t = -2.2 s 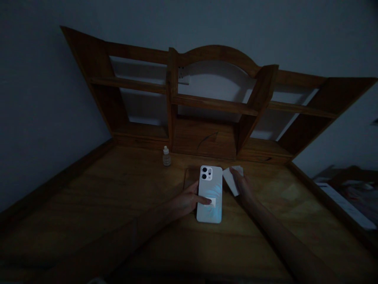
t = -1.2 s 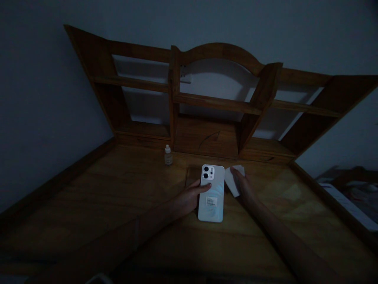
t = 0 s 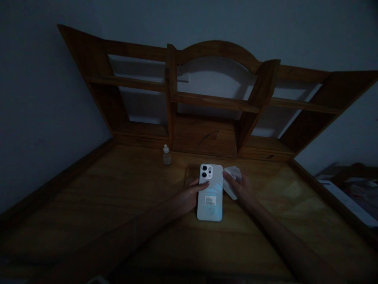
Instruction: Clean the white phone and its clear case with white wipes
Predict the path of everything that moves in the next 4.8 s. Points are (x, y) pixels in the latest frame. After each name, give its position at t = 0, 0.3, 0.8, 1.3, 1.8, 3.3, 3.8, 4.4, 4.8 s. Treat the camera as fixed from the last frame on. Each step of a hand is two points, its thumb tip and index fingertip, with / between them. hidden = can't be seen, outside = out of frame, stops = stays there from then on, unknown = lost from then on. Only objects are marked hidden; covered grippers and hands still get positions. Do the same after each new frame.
white wipe: (232, 180) (232, 180) (232, 180) (232, 181) (232, 180) (228, 172) stops
left hand: (210, 183)/(214, 177) (211, 185)/(214, 178) (212, 190)/(213, 179) (213, 192)/(214, 180) (213, 192)/(214, 180) (210, 188)/(214, 180) stops
right hand: (224, 173)/(225, 179) (225, 174)/(225, 179) (224, 174)/(225, 178) (224, 173)/(225, 177) (225, 173)/(225, 179) (229, 170)/(223, 171) (227, 177)/(221, 164) stops

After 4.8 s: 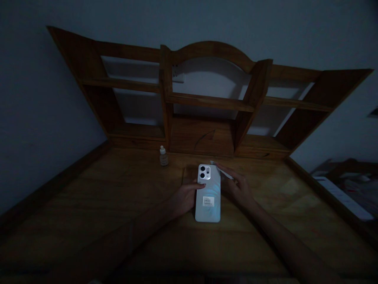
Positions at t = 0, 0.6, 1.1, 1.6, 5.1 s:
white wipe: (222, 170) (223, 173) (221, 175) (220, 175) (211, 203)
left hand: (206, 186)/(211, 181) (205, 185)/(212, 180) (203, 183)/(211, 180) (201, 180)/(209, 180) unknown
right hand: (226, 178)/(218, 166) (226, 180)/(220, 166) (226, 183)/(218, 167) (226, 185)/(215, 171) (211, 215)/(213, 227)

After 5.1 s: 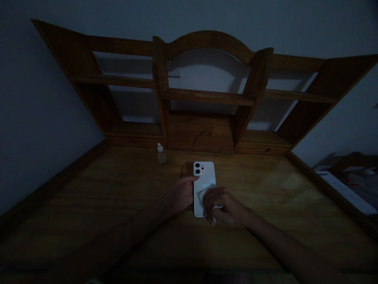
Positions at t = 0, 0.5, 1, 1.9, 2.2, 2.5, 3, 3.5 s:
white wipe: (209, 200) (219, 186) (230, 170) (227, 171) stops
right hand: (209, 212)/(212, 224) (222, 186)/(219, 200) (236, 164)/(229, 164) (228, 165)/(226, 164) unknown

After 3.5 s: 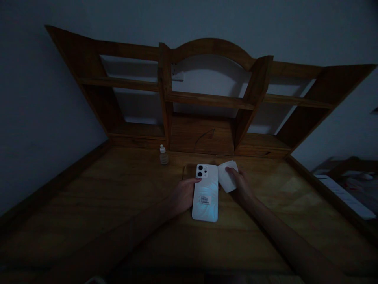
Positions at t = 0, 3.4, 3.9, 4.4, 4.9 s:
white wipe: (228, 175) (227, 163) (226, 160) stops
right hand: (227, 168)/(227, 169) (228, 165)/(230, 167) (233, 163)/(233, 166) (230, 163)/(229, 163) (236, 163)/(236, 170)

